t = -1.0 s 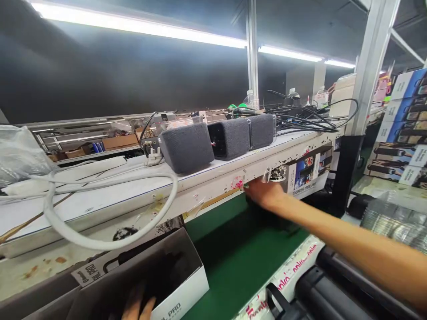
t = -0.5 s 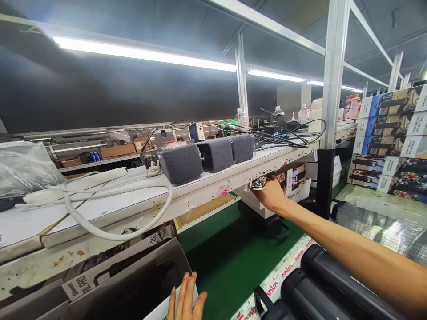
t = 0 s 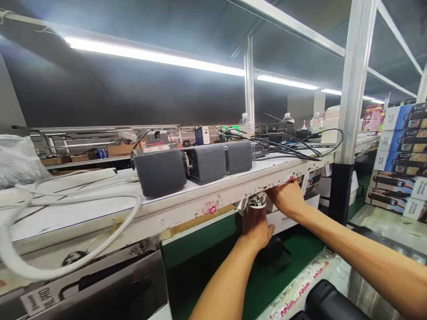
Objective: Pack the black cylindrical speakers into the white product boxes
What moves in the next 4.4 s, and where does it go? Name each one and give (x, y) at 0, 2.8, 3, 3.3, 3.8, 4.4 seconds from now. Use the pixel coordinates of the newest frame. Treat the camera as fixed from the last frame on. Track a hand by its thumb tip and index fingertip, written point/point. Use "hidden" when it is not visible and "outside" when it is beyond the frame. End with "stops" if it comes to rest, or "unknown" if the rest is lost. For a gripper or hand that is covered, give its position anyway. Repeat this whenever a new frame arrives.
white product box: (280, 213) (203, 293) (203, 292) (198, 294) outside outside
black cylindrical speaker: (270, 252) hidden (260, 240) (276, 239) (202, 284) (191, 284)
left hand: (272, 229)/(262, 200) outside/(177, 308) outside/(177, 306) outside/(174, 298) outside/(159, 267) (142, 319)/(140, 291)

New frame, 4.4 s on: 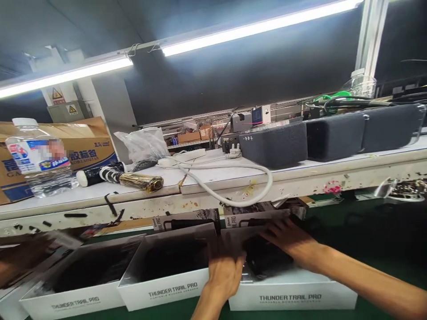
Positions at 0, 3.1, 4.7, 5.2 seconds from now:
black cylindrical speaker: (270, 252) (245, 253) (229, 248) (229, 248)
clear plastic insert: hidden (288, 256) (273, 247) (273, 247)
left hand: (241, 256)/(232, 238) (268, 279)/(263, 232) unknown
right hand: (293, 250)/(260, 233) (297, 240)/(300, 243) unknown

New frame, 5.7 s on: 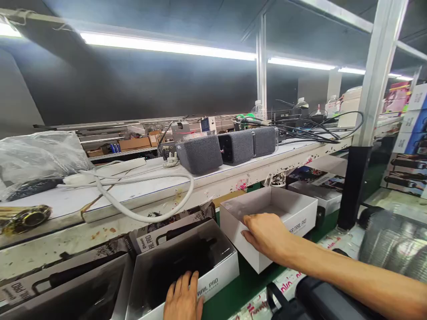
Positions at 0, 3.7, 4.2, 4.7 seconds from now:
white product box: (183, 268) (150, 283) stops
white product box: (268, 222) (243, 232) (241, 236) (236, 234)
left hand: (188, 294)/(196, 274) (231, 266)/(232, 247) (231, 272)/(231, 254) (219, 274)/(213, 241)

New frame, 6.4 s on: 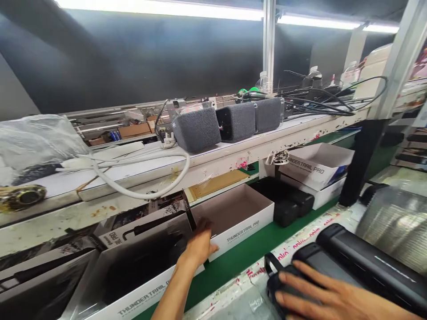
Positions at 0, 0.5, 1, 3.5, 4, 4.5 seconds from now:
white product box: (232, 218) (233, 216) (218, 221) (214, 229) stops
black cylindrical speaker: (297, 295) (286, 309) (260, 269) (219, 215) (211, 220) (200, 220)
left hand: (215, 248)/(213, 224) (213, 245)/(214, 227) (207, 249)/(207, 224) (219, 226)/(206, 214) (220, 231)/(216, 206) (210, 223)/(199, 197)
right hand: (322, 319)/(283, 314) outside (279, 243)/(245, 236) unknown

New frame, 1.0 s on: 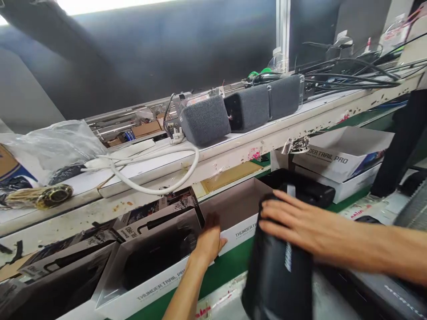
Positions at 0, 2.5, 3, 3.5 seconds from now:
black cylindrical speaker: (280, 262) (234, 207) (226, 212) (215, 212)
left hand: (223, 240)/(222, 216) (235, 218)/(221, 206) (235, 223)/(230, 198) (225, 215)/(213, 190)

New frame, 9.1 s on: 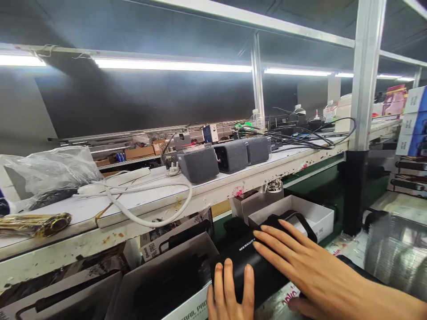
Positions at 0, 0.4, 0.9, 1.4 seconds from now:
white product box: (297, 218) (297, 218) (284, 222) (279, 218)
black cylindrical speaker: (257, 260) (264, 219) (280, 223) (277, 229)
right hand: (287, 299)/(248, 254) (289, 228)/(253, 202) (292, 220)/(270, 213) (284, 227)/(267, 220)

